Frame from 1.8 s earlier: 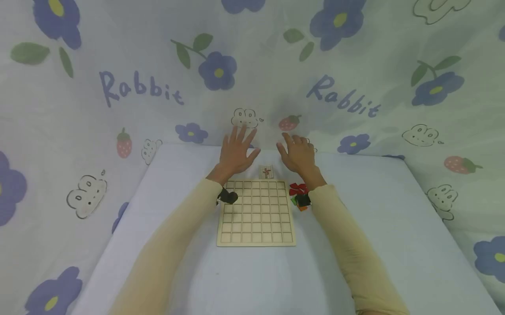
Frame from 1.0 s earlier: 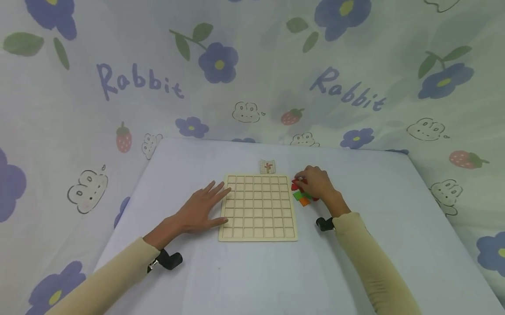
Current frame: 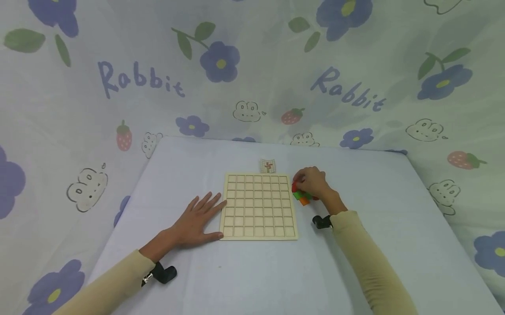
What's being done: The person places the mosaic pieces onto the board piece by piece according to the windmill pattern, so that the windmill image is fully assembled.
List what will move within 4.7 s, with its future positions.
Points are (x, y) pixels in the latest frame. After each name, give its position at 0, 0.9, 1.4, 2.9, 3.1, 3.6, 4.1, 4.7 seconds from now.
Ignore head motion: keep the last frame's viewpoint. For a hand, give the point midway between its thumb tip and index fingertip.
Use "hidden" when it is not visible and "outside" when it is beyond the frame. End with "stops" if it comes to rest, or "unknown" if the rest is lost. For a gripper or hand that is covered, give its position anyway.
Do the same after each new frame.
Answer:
red quarter-circle mosaic piece: (296, 182) (283, 174) (274, 179) (259, 186) stops
right hand: (291, 184) (276, 175) (269, 178) (254, 185) (255, 185) (261, 183) (279, 181) (299, 183)

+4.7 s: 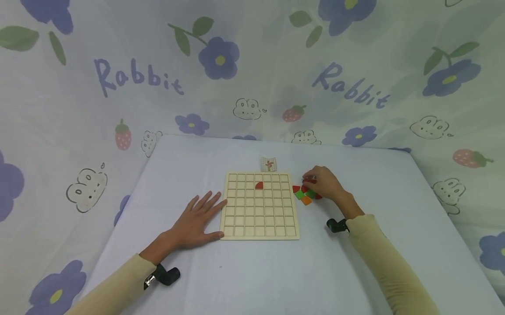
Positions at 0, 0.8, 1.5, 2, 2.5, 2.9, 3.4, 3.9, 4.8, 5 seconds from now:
red quarter-circle mosaic piece: (306, 182) (307, 181) (297, 177) (292, 177) (280, 184) (270, 188) (260, 193) stops
right hand: (300, 182) (302, 183) (290, 179) (286, 179) (276, 185) (267, 190) (256, 194) (255, 194) (258, 195) (265, 194)

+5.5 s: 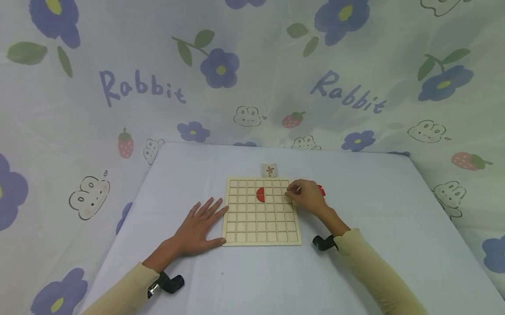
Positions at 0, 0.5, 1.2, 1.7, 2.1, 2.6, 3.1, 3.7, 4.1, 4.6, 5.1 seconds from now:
red quarter-circle mosaic piece: (305, 192) (306, 192) (304, 192) (290, 190) (279, 196) (269, 199) stops
right hand: (283, 194) (300, 191) (300, 194) (285, 192) (273, 197) (266, 197) (265, 199) (271, 197) (288, 195) (300, 196) (294, 196)

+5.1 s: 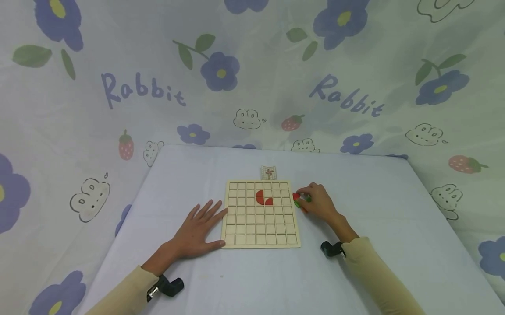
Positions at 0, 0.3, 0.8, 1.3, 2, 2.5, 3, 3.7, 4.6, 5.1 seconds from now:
red quarter-circle mosaic piece: (296, 196) (298, 196) (292, 197) (282, 200) (277, 200) stops
right hand: (293, 198) (294, 199) (289, 197) (280, 199) (274, 201) (277, 197) (275, 200) (275, 200) (274, 202) (287, 197)

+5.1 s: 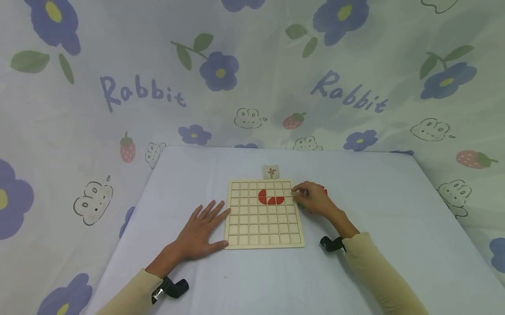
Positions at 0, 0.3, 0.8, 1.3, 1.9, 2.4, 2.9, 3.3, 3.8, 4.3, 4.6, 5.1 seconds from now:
red quarter-circle mosaic piece: (316, 193) (316, 193) (316, 193) (318, 194) (317, 200) (308, 192) (296, 197) (279, 204) (273, 207) stops
right hand: (290, 196) (297, 197) (309, 194) (316, 196) (316, 201) (307, 192) (291, 194) (276, 202) (268, 205) (267, 212) (266, 213) (271, 212)

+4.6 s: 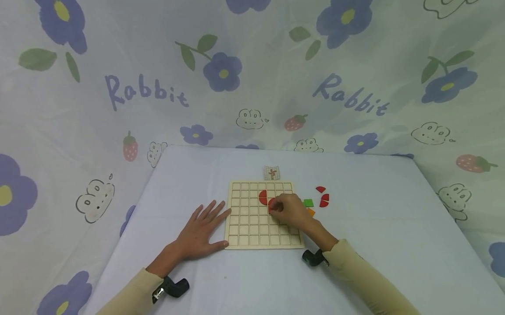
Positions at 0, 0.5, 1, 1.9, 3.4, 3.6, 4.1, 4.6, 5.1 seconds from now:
red quarter-circle mosaic piece: (320, 189) (320, 189) (320, 189) (321, 189) (303, 195) (298, 198) (287, 205) (274, 217) (272, 219)
right hand: (266, 213) (271, 212) (281, 212) (321, 193) (296, 196) (292, 199) (282, 204) (269, 218) (269, 221)

